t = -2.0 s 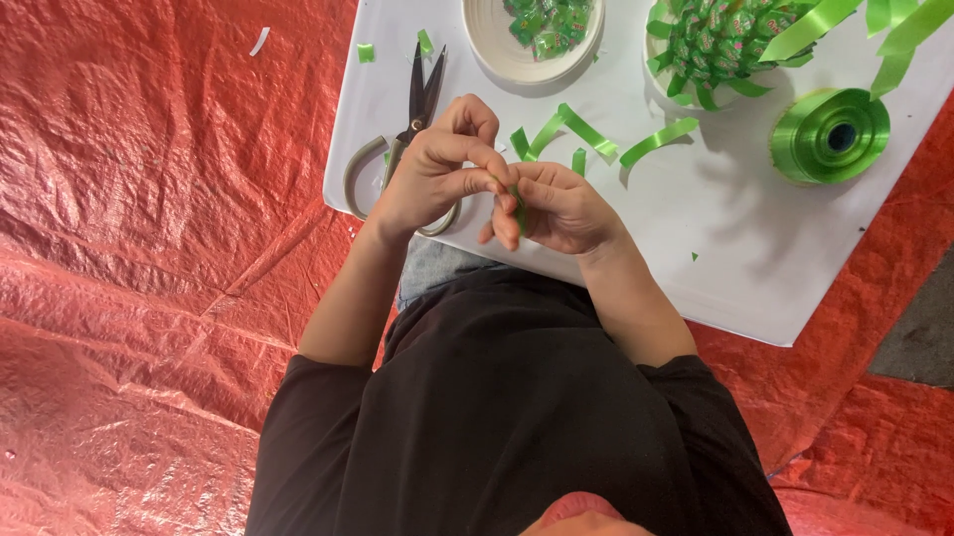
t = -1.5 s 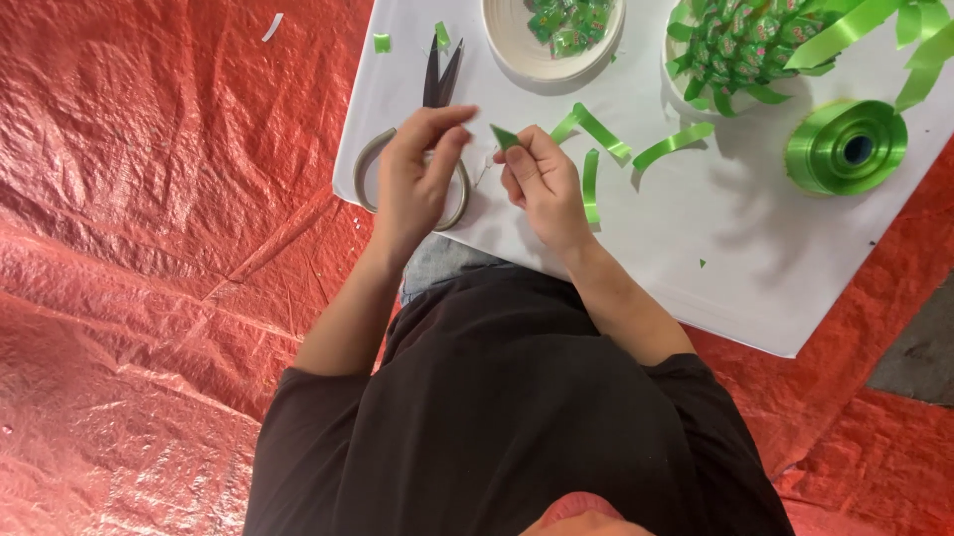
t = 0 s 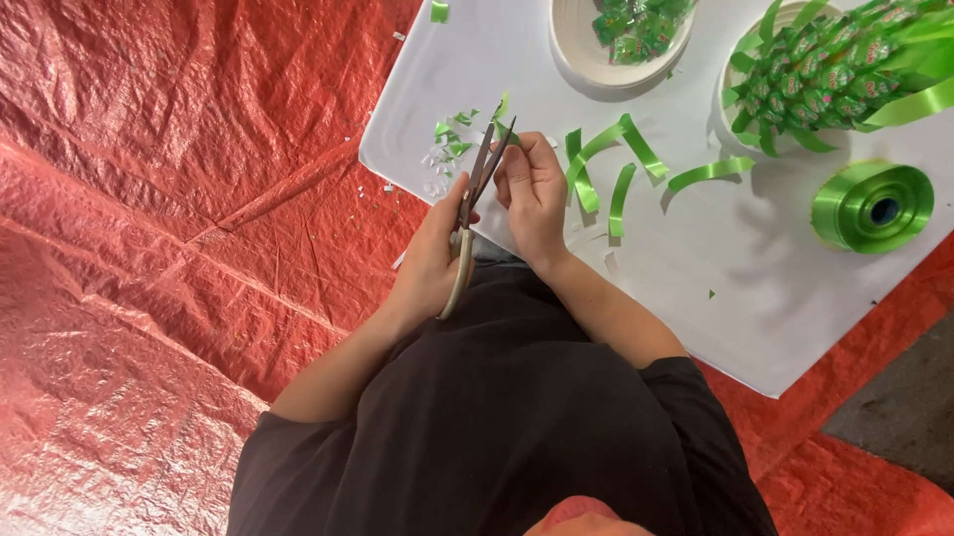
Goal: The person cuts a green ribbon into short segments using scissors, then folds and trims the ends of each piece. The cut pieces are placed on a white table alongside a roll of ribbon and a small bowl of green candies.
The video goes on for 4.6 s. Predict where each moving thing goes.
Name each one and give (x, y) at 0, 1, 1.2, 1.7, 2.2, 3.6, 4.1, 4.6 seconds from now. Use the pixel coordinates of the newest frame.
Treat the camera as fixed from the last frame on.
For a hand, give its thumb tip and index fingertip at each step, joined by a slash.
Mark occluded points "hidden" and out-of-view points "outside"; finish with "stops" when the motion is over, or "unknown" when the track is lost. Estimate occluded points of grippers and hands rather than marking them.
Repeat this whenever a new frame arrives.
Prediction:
metal scissors: (468, 208) (469, 208) (469, 208) (468, 209) (467, 208) (481, 211) (482, 194) (489, 207)
green ribbon strip with pointed end: (507, 136) (503, 147) (503, 147) (503, 149) (511, 148) (515, 154) (527, 157) (538, 145)
left hand: (468, 251)/(462, 176) (472, 239)/(468, 174) (472, 240)/(467, 175) (471, 241)/(468, 179) (463, 250)/(461, 181) (478, 251)/(483, 191) (476, 245)/(488, 187) (482, 246)/(487, 182)
right hand: (515, 145)/(495, 151) (510, 151)/(495, 172) (511, 151)/(494, 172) (510, 150)/(493, 168) (517, 149)/(497, 166) (519, 153)/(503, 177) (537, 143)/(515, 148) (541, 150)/(519, 158)

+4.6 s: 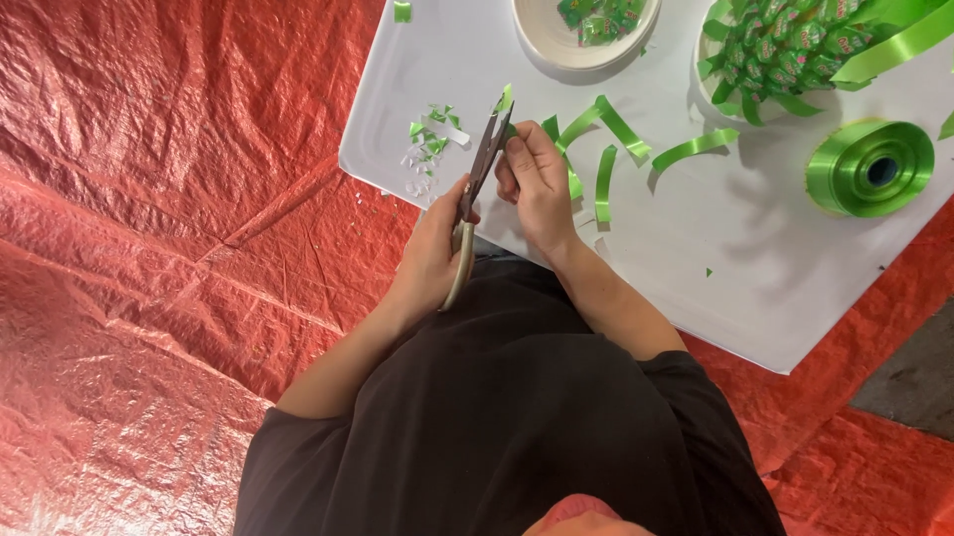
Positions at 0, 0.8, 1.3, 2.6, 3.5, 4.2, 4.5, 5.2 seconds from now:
metal scissors: (468, 201) (473, 200) (434, 149) (471, 133) stops
green ribbon strip with pointed end: (511, 134) (504, 144) (553, 139) (620, 148) (542, 14) (562, 13) stops
layered green ribbon strips: (563, 141) (563, 141) (563, 141) (563, 141) (563, 141) (566, 166) (566, 163) (578, 149)
short green ribbon strip: (604, 183) (604, 183) (604, 183) (604, 183) (604, 183) (637, 171) (660, 184) (669, 210)
left hand: (465, 240)/(464, 175) (477, 234)/(472, 176) (426, 188)/(414, 149) (605, 104)/(602, 114) outside (570, 123)/(553, 103) (572, 120)/(562, 121) (565, 132)/(557, 134)
right hand: (515, 138)/(494, 149) (509, 146)/(492, 159) (566, 141)/(538, 115) (601, 123)/(597, 151) (678, 155)/(645, 147) (584, 189)/(583, 178) (582, 180)/(590, 172) (586, 177)/(592, 163)

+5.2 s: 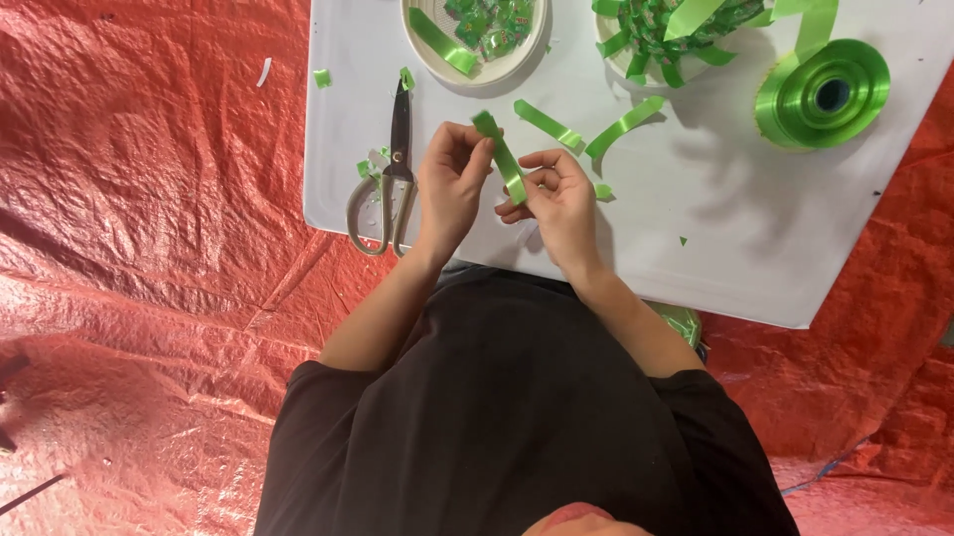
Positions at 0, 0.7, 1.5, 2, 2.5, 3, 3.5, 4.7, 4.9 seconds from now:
layered green ribbon strips: (502, 156) (509, 153) (552, 144) (543, 146) (533, 158) (510, 157) (496, 169) (484, 167) (487, 161)
left hand: (486, 144)/(480, 148) (500, 158)/(485, 118) (529, 170)/(529, 164) (525, 184)/(524, 173) (503, 133)/(531, 98) (501, 154)/(511, 139) (503, 154)/(510, 147) (477, 136)/(494, 144) (484, 138)/(497, 145)
right hand: (517, 180)/(522, 165) (518, 161)/(499, 159) (555, 129)/(535, 117) (555, 126)/(531, 107) (526, 141)/(507, 135) (511, 162)/(502, 180) (510, 140)/(493, 192) (498, 173)/(494, 203) (497, 168)/(493, 196)

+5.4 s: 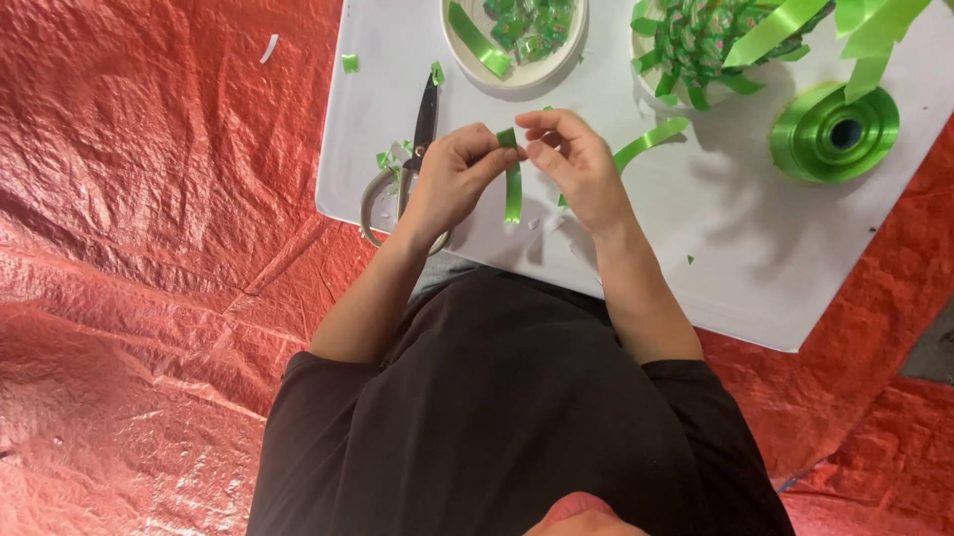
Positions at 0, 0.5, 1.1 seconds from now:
layered green ribbon strips: (513, 176) (534, 149) (491, 203)
left hand: (519, 151)/(516, 161) (523, 170)/(524, 182) (472, 195)/(467, 204)
right hand: (526, 146)/(518, 127) (555, 112)/(547, 116) (497, 209)/(484, 205)

